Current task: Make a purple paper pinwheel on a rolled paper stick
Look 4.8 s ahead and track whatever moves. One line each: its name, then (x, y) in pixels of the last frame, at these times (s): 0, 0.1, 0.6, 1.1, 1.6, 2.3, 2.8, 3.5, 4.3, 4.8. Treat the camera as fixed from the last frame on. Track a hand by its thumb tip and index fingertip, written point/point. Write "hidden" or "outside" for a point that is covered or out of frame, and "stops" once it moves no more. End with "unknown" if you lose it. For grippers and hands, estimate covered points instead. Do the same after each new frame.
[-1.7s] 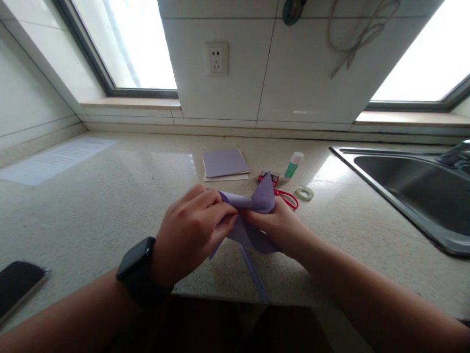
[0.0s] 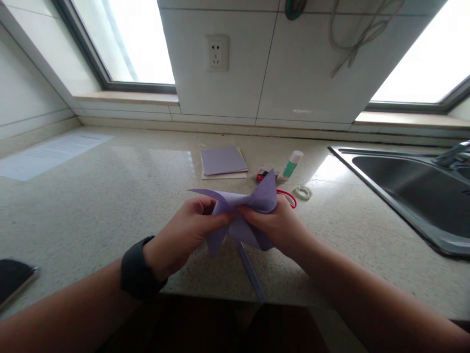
purple paper pinwheel: (238, 211) (237, 212) (232, 214) (227, 213) (225, 211) (225, 212) (223, 211) stops
small metal thumbtack: hidden hidden hidden hidden (250, 206) (252, 201) (254, 197) (256, 190) (236, 207) (236, 215)
left hand: (241, 215)/(240, 215) (242, 216)/(241, 216) (238, 217)/(239, 218) (230, 213)/(231, 207) (223, 212)/(224, 206) stops
right hand: (236, 210)/(235, 205) (236, 211)/(234, 207) (233, 212)/(233, 208) (272, 185)/(274, 188) (254, 206)/(254, 206) (253, 206)/(252, 207) (256, 200)/(254, 196) (263, 194)/(259, 189) (246, 216)/(232, 211) (242, 218)/(236, 217)

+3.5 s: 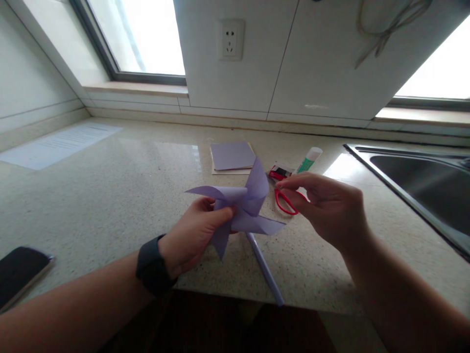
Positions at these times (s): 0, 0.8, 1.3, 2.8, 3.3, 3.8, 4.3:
purple paper pinwheel: (237, 209) (236, 209) (237, 211) (237, 216) stops
small metal thumbtack: (277, 187) (259, 206) (258, 214) (243, 217) (243, 217) stops
left hand: (242, 208)/(241, 202) (243, 209)/(243, 202) (242, 210)/(244, 205) (248, 222)/(250, 214) (252, 223)/(255, 219) (259, 221)/(258, 220) (256, 220)/(251, 225)
right hand: (284, 193)/(281, 187) (268, 215)/(256, 210) (263, 217)/(259, 217) (252, 214)/(248, 216) (254, 214)/(250, 218) (253, 220)/(253, 226) (254, 226)/(261, 235)

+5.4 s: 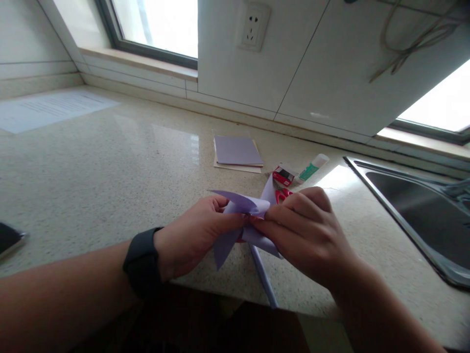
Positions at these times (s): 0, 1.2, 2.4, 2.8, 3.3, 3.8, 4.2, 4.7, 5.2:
purple paper pinwheel: (245, 214) (251, 206) (257, 213) stops
small metal thumbtack: (248, 216) (248, 206) (255, 212) (255, 211) (255, 210) (255, 212) stops
left hand: (263, 218)/(258, 219) (253, 208)/(255, 199) (258, 213)/(268, 207) (260, 212)/(265, 209) (259, 213)/(266, 206) (258, 213)/(267, 208) (259, 214)/(263, 210) stops
right hand: (261, 224)/(258, 229) (294, 218)/(287, 215) (276, 214)/(278, 215) (274, 217)/(274, 217) (279, 216)/(278, 218) (278, 216)/(279, 219) (276, 214)/(277, 217) (276, 213)/(274, 215) (276, 213)/(274, 214)

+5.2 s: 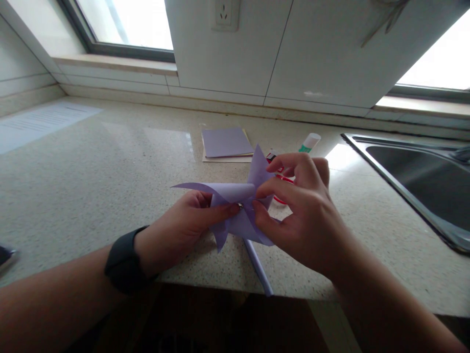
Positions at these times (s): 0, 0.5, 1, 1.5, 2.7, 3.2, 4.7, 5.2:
purple paper pinwheel: (242, 205) (241, 204) (241, 207) (241, 208) (238, 200) (241, 203) (231, 202) (229, 204)
small metal thumbtack: (240, 205) (239, 204) (241, 207) (241, 210) (232, 198) (236, 202) (235, 206) (233, 208)
left hand: (241, 207)/(247, 199) (242, 204)/(250, 198) (243, 207)/(245, 204) (243, 209)/(249, 204) (236, 200)/(241, 194) (239, 207)/(244, 198) (237, 204)/(236, 213) (238, 204)/(236, 215)
right hand: (260, 201)/(258, 202) (263, 200)/(262, 204) (257, 204)/(255, 206) (253, 203)/(251, 208) (282, 202)/(276, 202) (287, 195)/(278, 193) (242, 207)/(243, 210) (239, 211)/(243, 212)

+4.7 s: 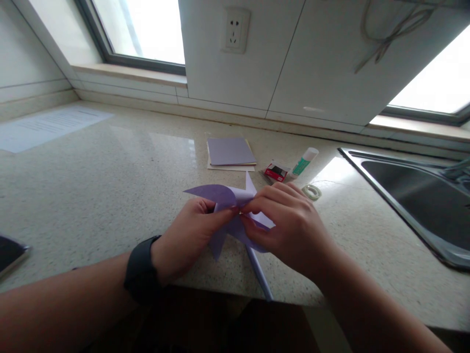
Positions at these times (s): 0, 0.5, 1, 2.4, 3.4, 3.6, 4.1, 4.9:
small metal thumbtack: (240, 213) (238, 214) (240, 213) (276, 194) (265, 202) stops
right hand: (247, 214)/(247, 216) (243, 217)/(247, 219) (246, 217)/(245, 220) (279, 201)/(279, 200) (273, 210)/(270, 209) (277, 216)/(270, 212) (263, 213)/(261, 210) (245, 215)/(247, 215)

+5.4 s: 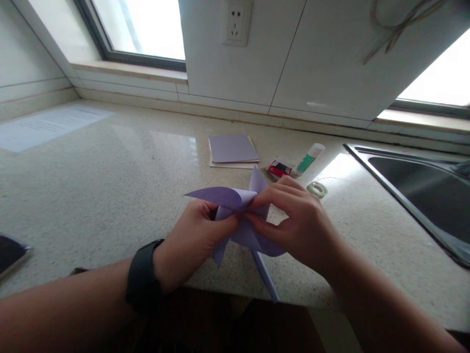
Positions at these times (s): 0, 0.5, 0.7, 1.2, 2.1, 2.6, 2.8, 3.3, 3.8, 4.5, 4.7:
small metal thumbtack: (269, 200) (269, 200) (269, 200) (269, 200) (274, 195) (276, 191) (279, 190) (275, 187) (275, 185) (256, 210) (251, 216)
left hand: (250, 215)/(250, 219) (246, 221)/(249, 216) (246, 215)/(249, 211) (244, 211)/(245, 202) (244, 210)/(245, 200) (243, 210)/(245, 200) (244, 210)/(245, 201) (244, 209)/(246, 200) (243, 209)/(245, 199) (241, 207)/(244, 203) (240, 208)/(242, 199)
right hand: (250, 213)/(253, 214) (250, 216)/(253, 214) (265, 201)/(265, 198) (274, 202)/(273, 199) (271, 201)/(270, 201) (276, 196)/(277, 191) (279, 194)/(280, 190) (279, 194)/(277, 189) (279, 196)/(276, 189) (270, 216)/(266, 221) (257, 213)/(254, 219)

